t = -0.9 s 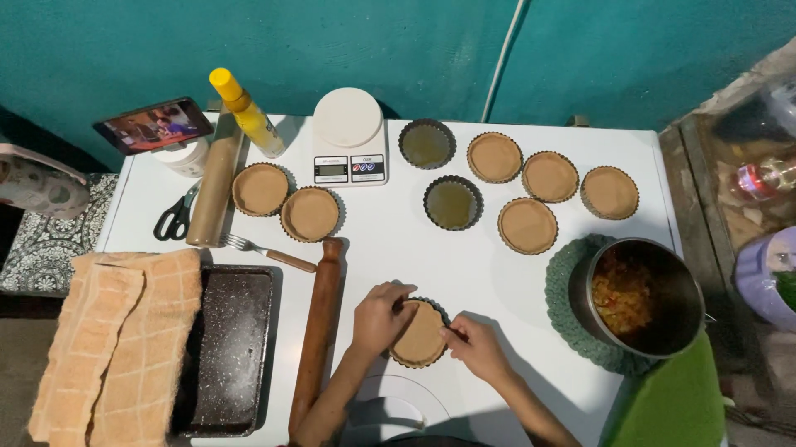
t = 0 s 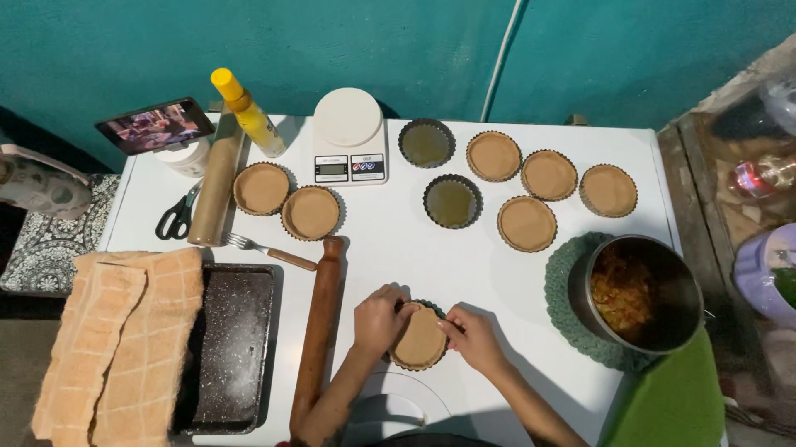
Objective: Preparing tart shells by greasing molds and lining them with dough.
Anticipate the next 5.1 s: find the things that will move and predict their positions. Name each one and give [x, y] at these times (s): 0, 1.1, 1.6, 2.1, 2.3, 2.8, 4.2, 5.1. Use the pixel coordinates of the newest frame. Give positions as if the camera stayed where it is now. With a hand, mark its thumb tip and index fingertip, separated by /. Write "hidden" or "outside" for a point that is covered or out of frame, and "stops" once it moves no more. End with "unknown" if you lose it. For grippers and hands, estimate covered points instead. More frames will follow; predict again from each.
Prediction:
left hand: [417, 310]/[403, 304] [417, 310]/[405, 301] [422, 326]/[411, 289] [427, 378]/[396, 300] [427, 379]/[394, 300] [427, 379]/[394, 300] [431, 377]/[391, 301] [432, 380]/[379, 301]
right hand: [438, 323]/[446, 328] [411, 302]/[414, 297] [419, 306]/[420, 299] [420, 307]/[426, 304] [422, 316]/[433, 305] [432, 318]/[452, 319] [444, 330]/[456, 339] [435, 347]/[449, 305]

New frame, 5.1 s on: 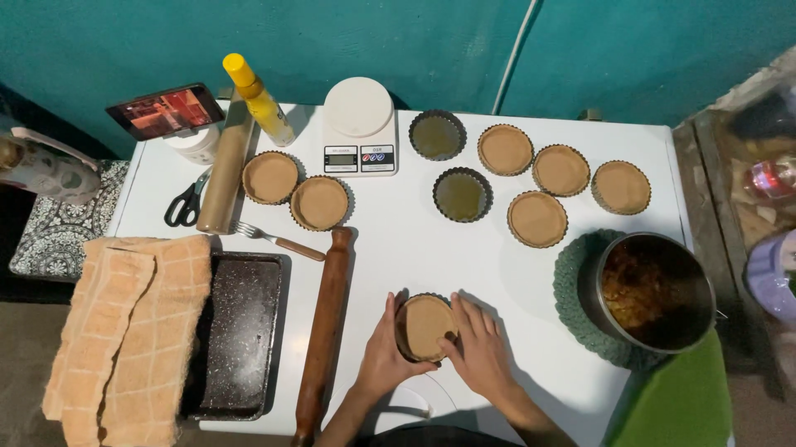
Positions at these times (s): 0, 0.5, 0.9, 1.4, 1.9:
left hand: [438, 371]/[387, 291] [435, 368]/[385, 288] [396, 338]/[380, 311] [394, 316]/[391, 314] [397, 308]/[404, 293]
right hand: [443, 338]/[457, 297] [423, 343]/[421, 289] [439, 333]/[451, 299] [448, 338]/[455, 317] [472, 319]/[454, 328]

